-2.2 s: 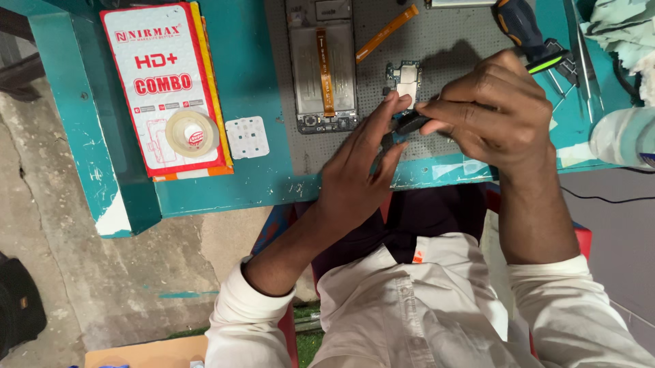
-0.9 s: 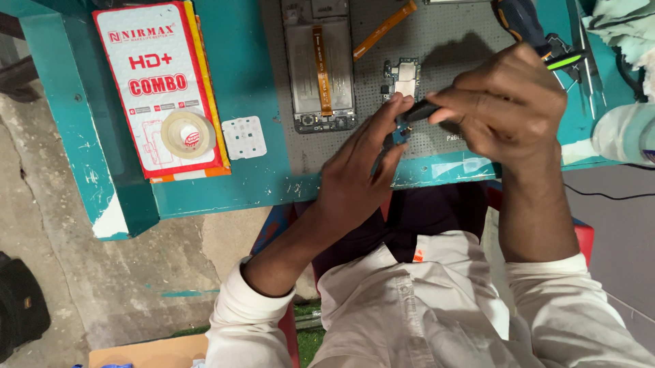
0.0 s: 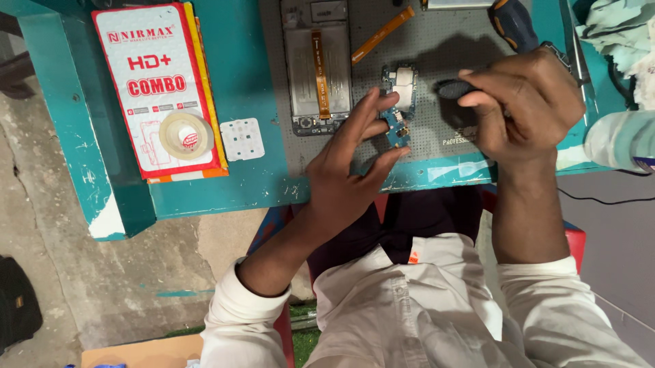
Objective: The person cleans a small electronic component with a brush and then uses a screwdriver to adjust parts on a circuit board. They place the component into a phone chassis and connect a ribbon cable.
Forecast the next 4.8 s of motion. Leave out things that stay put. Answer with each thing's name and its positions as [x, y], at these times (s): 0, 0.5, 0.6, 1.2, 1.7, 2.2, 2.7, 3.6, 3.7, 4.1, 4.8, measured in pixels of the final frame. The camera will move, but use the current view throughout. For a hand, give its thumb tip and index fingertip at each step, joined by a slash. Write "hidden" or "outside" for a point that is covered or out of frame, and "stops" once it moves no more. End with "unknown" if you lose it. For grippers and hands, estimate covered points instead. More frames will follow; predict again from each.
black and green toothbrush: [454, 90] [444, 89] [444, 85] [449, 96] [433, 148] [435, 161] [424, 170] [439, 130] [456, 103] [417, 46] [404, 52]
small blue charging sub-board: [396, 128] [395, 112] [395, 113] [384, 124] [392, 142] [399, 152] [396, 158] [393, 114] [397, 73] [389, 59] [394, 77]
left hand: [405, 147]/[375, 89] [379, 132]/[387, 109] [374, 127]/[385, 108] [382, 136]/[389, 117] [391, 154]/[398, 141] [400, 160]/[397, 150] [390, 163]/[397, 150] [393, 128]/[386, 110] [402, 95]/[398, 75] [401, 69]/[401, 49] [384, 78]/[397, 63]
right hand: [448, 90]/[467, 70] [443, 89]/[465, 73] [445, 88]/[466, 73] [449, 110]/[474, 81] [448, 147]/[457, 124] [447, 160]/[455, 143] [434, 166]/[438, 147] [457, 128]/[450, 95] [443, 117]/[460, 56] [418, 65]/[417, 19] [425, 55]/[409, 28]

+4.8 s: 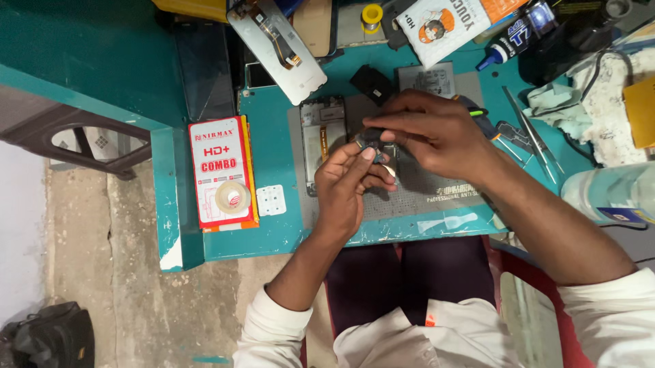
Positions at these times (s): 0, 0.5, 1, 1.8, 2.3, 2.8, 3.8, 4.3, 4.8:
black and green toothbrush: [372, 135] [377, 139] [385, 129] [387, 137] [381, 142] [389, 148] [379, 148] [392, 145] [384, 145]
left hand: [367, 152]/[378, 142] [367, 152]/[371, 138] [363, 153]/[370, 140] [372, 156]/[372, 136] [372, 155]/[379, 141] [372, 159]/[372, 136] [376, 162]/[380, 140] stops
right hand: [388, 136]/[371, 122] [395, 133]/[381, 131] [409, 124]/[391, 121] [410, 122]/[390, 128] [408, 136]/[384, 132] [415, 140]/[395, 134] [401, 142]/[381, 133] [417, 138]/[401, 131] [405, 133]/[391, 129]

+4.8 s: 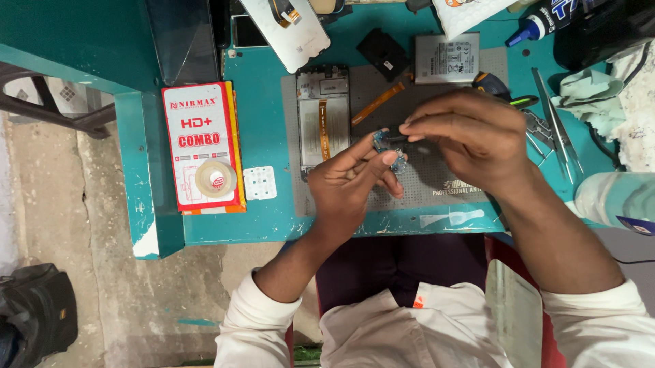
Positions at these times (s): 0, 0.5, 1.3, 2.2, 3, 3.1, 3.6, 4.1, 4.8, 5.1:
black and green toothbrush: [397, 140] [402, 155] [380, 147] [398, 137] [398, 151] [397, 146] [410, 125] [410, 144] [397, 155] [400, 173]
left hand: [388, 159]/[388, 130] [385, 162]/[385, 132] [391, 162]/[388, 134] [397, 166]/[390, 135] [379, 148]/[391, 133] [375, 147]/[386, 134] [375, 147]/[385, 136] [370, 143]/[387, 145] stops
right hand: [422, 127]/[408, 123] [427, 139]/[419, 141] [405, 146]/[393, 140] [431, 126]/[412, 123] [427, 144]/[416, 140] [431, 138]/[416, 136] [444, 117]/[425, 117] [438, 133]/[432, 132] [424, 145]/[413, 141] [429, 158]/[415, 157]

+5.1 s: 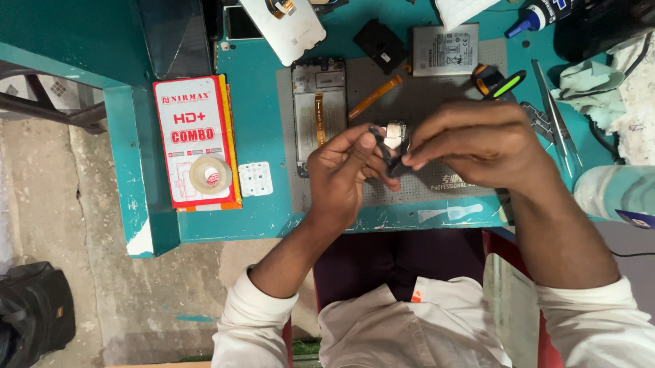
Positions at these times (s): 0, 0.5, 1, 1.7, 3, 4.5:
black and green toothbrush: [398, 167] [398, 137] [395, 153] [411, 109] [414, 108] [392, 154]
small blue charging sub-board: [381, 142] [384, 138] [382, 136] [385, 145] [384, 127] [380, 137]
right hand: [427, 151]/[413, 151] [427, 124]/[412, 121] [424, 137]/[414, 135] [440, 97]/[433, 104] [435, 96]/[432, 100] [419, 146]/[407, 143]

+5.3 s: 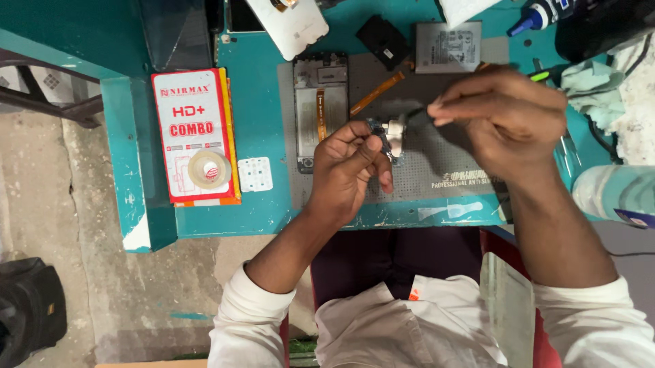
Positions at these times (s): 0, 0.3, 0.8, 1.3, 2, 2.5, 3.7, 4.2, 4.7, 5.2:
black and green toothbrush: [417, 118] [402, 138] [394, 140] [394, 141] [400, 139] [392, 143] [412, 128] [394, 133] [436, 66] [447, 65]
small blue charging sub-board: [380, 136] [380, 132] [379, 128] [378, 128] [377, 129] [376, 128] [387, 123] [390, 129] [390, 129] [353, 112]
left hand: [375, 138]/[377, 137] [373, 135]/[378, 134] [374, 135]/[380, 132] [373, 135]/[379, 132] [371, 135]/[379, 133] [369, 135]/[376, 131] [383, 137]/[387, 126] [390, 144]/[392, 126] [389, 143]/[390, 130] [353, 126]/[352, 115]
right hand: [452, 100]/[443, 106] [428, 126]/[423, 128] [414, 133]/[413, 126] [415, 131]/[411, 127] [424, 127]/[419, 124] [417, 133]/[410, 132] [417, 138]/[420, 112] [404, 127]/[401, 120] [455, 64]/[452, 49] [441, 84]/[456, 56]

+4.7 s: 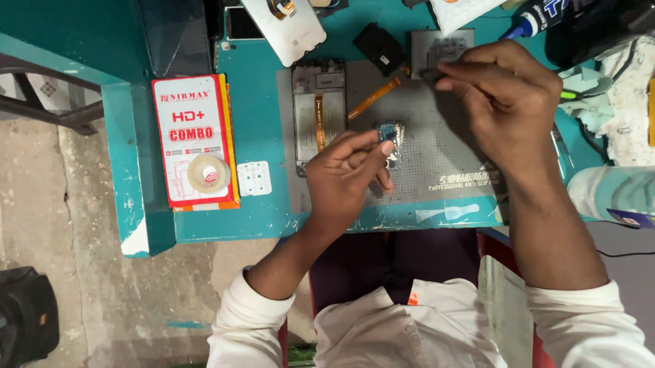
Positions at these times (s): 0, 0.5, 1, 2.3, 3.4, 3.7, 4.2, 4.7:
black and green toothbrush: [432, 76] [442, 75] hidden [459, 136] [426, 111] [416, 117] [395, 125] [401, 119]
small blue charging sub-board: [388, 136] [353, 119] [347, 120] [385, 144] hidden hidden hidden hidden
phone motherboard with metal shield: [393, 148] [393, 148] [393, 148] [426, 121] [389, 127] [389, 128] [391, 133] [394, 135]
left hand: [388, 150]/[388, 137] [352, 133]/[351, 123] [347, 128]/[346, 117] [371, 145]/[376, 120] [369, 138]/[387, 128] [370, 138]/[388, 130] [374, 148]/[389, 132] [376, 149]/[392, 131]
right hand: [449, 74]/[447, 60] [436, 93]/[451, 67] [389, 178]/[379, 108] [417, 157]/[445, 91] [438, 126]/[443, 106] [434, 121]/[431, 110] [418, 117]/[410, 117] [425, 113]/[419, 108]

